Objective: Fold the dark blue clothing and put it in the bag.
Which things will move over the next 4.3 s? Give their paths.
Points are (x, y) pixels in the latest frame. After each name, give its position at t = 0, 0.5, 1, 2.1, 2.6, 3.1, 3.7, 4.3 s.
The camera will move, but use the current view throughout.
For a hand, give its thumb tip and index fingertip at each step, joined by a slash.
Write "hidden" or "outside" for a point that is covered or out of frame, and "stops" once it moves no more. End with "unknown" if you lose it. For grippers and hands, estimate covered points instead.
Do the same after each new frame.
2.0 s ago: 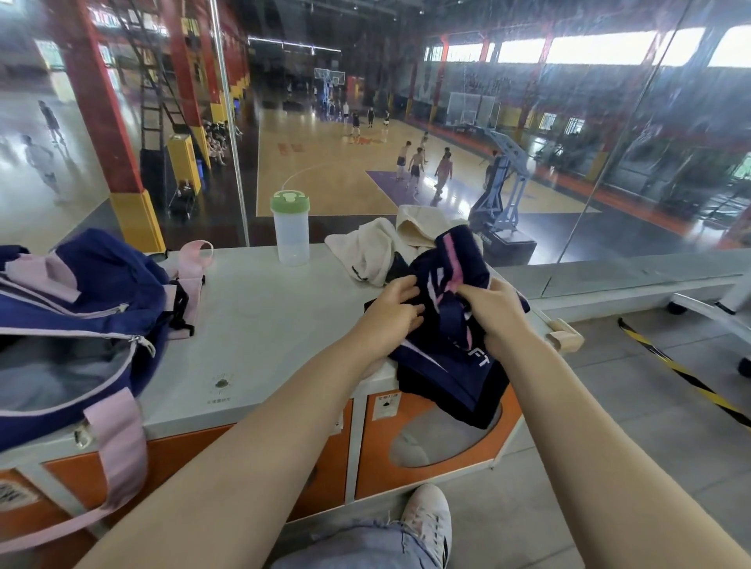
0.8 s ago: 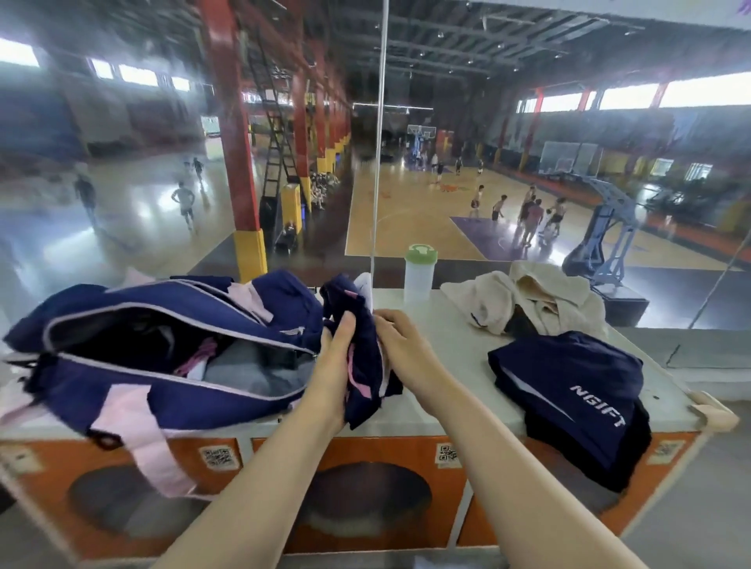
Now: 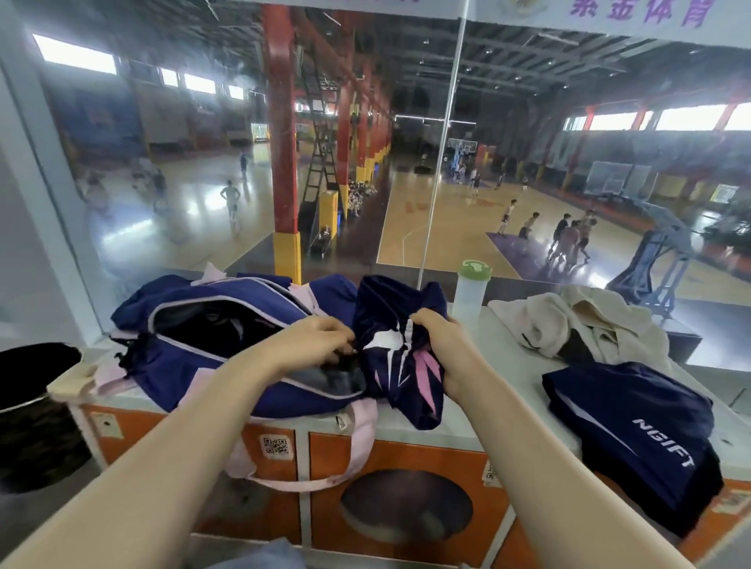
navy garment with pink and white pattern: (401, 350) (397, 343) (359, 364) hidden (303, 350) (312, 360) (306, 356) (333, 349)
blue duffel bag with pink straps: (235, 348) (245, 346) (248, 336) hidden hidden (260, 346) (263, 346) (242, 338)
left hand: (346, 339)/(357, 340) (313, 335)/(320, 337) (321, 236)/(329, 247) unknown
right hand: (408, 320)/(402, 323) (396, 324)/(390, 320) (371, 343)/(346, 332) unknown

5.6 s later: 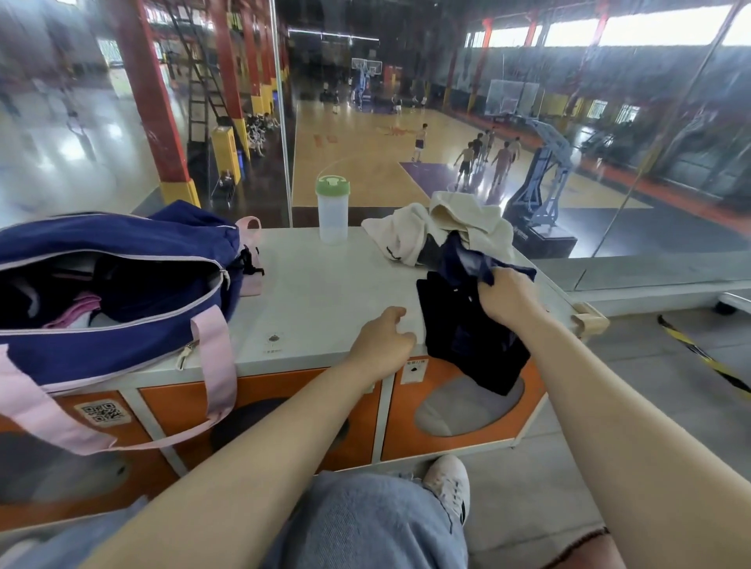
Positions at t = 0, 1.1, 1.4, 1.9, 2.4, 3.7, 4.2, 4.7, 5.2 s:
navy garment with NGIFT lettering: (479, 272) (493, 276) (482, 267) (344, 252) (244, 289) (265, 303) (281, 318) (271, 334) (166, 311)
blue duffel bag with pink straps: (94, 293) (94, 293) (94, 293) (94, 293) (94, 293) (94, 293) (89, 309) stops
left hand: (406, 334)/(402, 303) (482, 310)/(481, 291) (462, 269)/(471, 280) (266, 208)/(327, 234) (160, 226)/(192, 235) (149, 270)/(170, 270) (130, 204)/(144, 206) (115, 166)/(135, 182) (105, 173)/(126, 198)
right hand: (487, 279)/(486, 290) (506, 278)/(497, 290) (498, 267)/(488, 284) (344, 248)/(337, 255) (178, 265)/(177, 271) (194, 275)/(228, 259) (203, 294)/(225, 270) (169, 300)/(172, 275) (81, 258)/(104, 229)

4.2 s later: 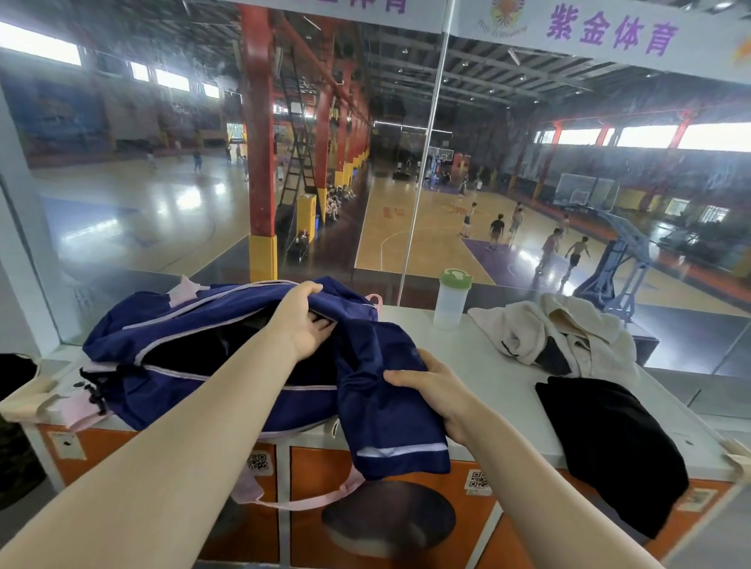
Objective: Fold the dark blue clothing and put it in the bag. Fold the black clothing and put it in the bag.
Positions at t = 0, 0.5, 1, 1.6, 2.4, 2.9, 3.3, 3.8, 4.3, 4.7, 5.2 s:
navy garment with NGIFT lettering: (387, 393) (376, 405) (284, 361) (328, 356) hidden hidden hidden (336, 330) hidden hidden hidden
blue duffel bag with pink straps: (229, 354) (236, 352) (240, 355) (236, 369) (230, 362) (229, 361) (228, 361) (223, 358) (224, 350) (242, 344) (242, 344)
left hand: (325, 288)/(327, 288) (322, 259)/(323, 268) (313, 262)/(315, 280) (300, 262)/(306, 270) (284, 272)/(292, 267) unknown
right hand: (381, 376)/(389, 354) (363, 380)/(358, 355) (283, 327)/(295, 303) (327, 305)/(335, 302) unknown

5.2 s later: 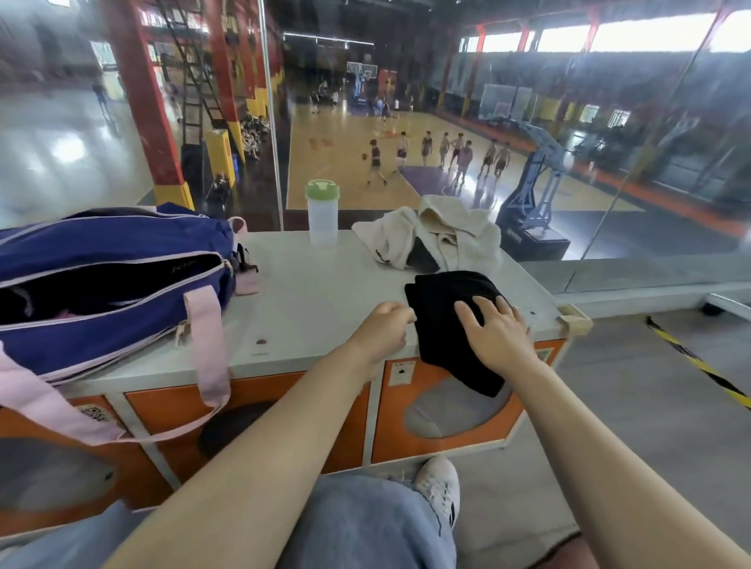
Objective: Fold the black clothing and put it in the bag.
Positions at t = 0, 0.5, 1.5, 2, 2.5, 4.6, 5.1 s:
black garment: (455, 323) (456, 330) (345, 287) (276, 302) (262, 303) (159, 291) (151, 297)
blue duffel bag with pink straps: (100, 293) (100, 293) (100, 293) (56, 311) (46, 306) (30, 294) (25, 294)
left hand: (410, 322)/(415, 319) (422, 326)/(427, 319) (229, 275)/(240, 264) (45, 235)/(47, 246) (27, 192)/(40, 180) (21, 183)/(43, 170) (24, 188)/(53, 176)
right hand: (459, 303)/(478, 295) (457, 303)/(476, 310) (334, 256)/(341, 236) (238, 267)/(240, 247) (213, 262)/(208, 243) (119, 250)/(122, 232) unknown

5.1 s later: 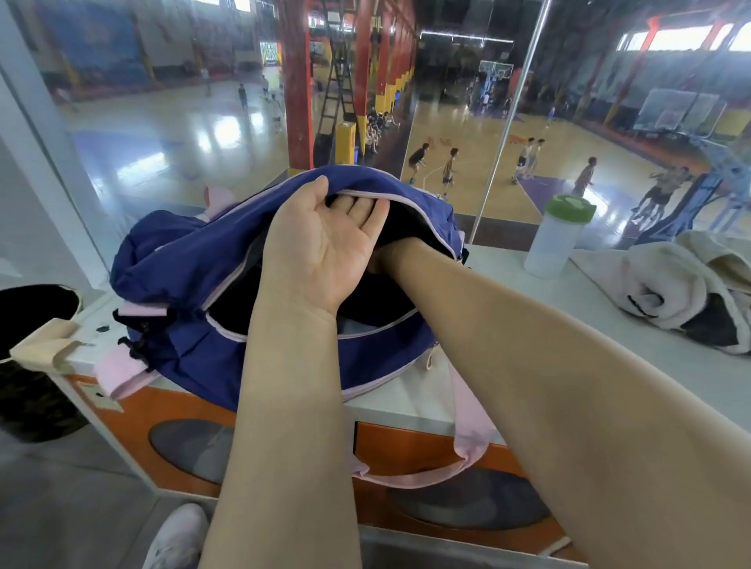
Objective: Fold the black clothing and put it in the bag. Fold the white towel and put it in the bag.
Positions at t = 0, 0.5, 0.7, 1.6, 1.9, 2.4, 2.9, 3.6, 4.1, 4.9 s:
black garment: (368, 305) (363, 310) (390, 264) (388, 293) (388, 293) (388, 293) (388, 293) (388, 293) (388, 293) hidden
white towel with black lettering: (657, 291) (657, 291) (657, 291) (657, 291) (657, 291) (650, 283) (626, 304) (630, 325) (634, 357) (663, 367)
plain off-white towel: (722, 270) (722, 270) (722, 270) (722, 270) (722, 270) (722, 270) (738, 330) outside outside outside
blue duffel bag with pink straps: (282, 287) (300, 289) (307, 291) (336, 331) stops
left hand: (333, 181)/(357, 169) (337, 187)/(358, 176) (339, 186)/(360, 176) (524, 303)/(529, 286) (565, 350)/(569, 328) (561, 367)/(559, 342) (596, 376)/(588, 315) (633, 389)/(624, 339) (588, 377)/(600, 364) (631, 348)/(630, 333)

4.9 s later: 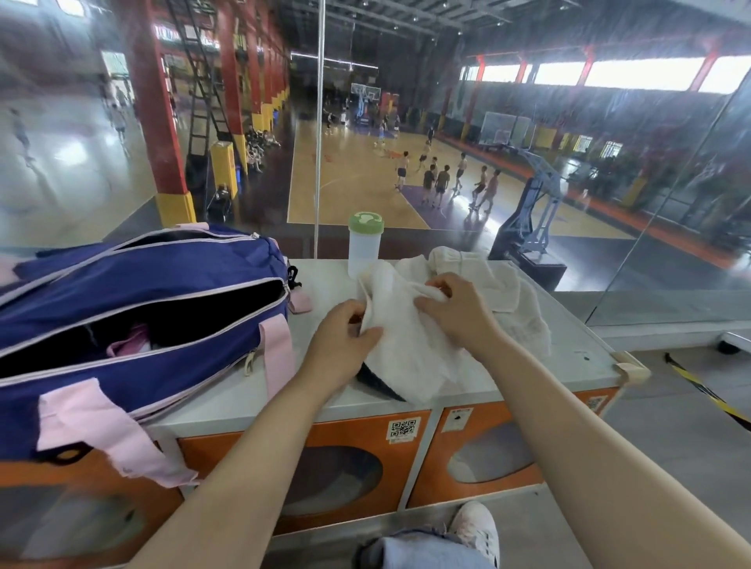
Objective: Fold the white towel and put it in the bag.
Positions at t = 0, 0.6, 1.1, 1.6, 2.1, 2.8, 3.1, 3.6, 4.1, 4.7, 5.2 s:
white towel with black lettering: (405, 334) (393, 318) (366, 329) (374, 339) (349, 358) (329, 389) (325, 374) (323, 370) (315, 385) (307, 355) (316, 344)
left hand: (382, 325)/(380, 314) (365, 267)/(351, 187) (356, 242)/(368, 243) (241, 229)/(262, 227) (281, 209)/(286, 203) (282, 257)/(277, 247) (324, 270)/(307, 278) (308, 258)/(303, 256) (281, 279)/(289, 280) (240, 246)/(255, 239) (247, 255)/(243, 238)
right hand: (417, 295)/(425, 288) (398, 217)/(391, 205) (396, 238)/(396, 236) (451, 260)/(451, 260) (408, 313)/(414, 318) (388, 321)/(383, 326) (400, 281)/(379, 275) (426, 296)/(424, 287) (356, 328)/(335, 296) (356, 287)/(378, 298) (389, 251)/(424, 268)

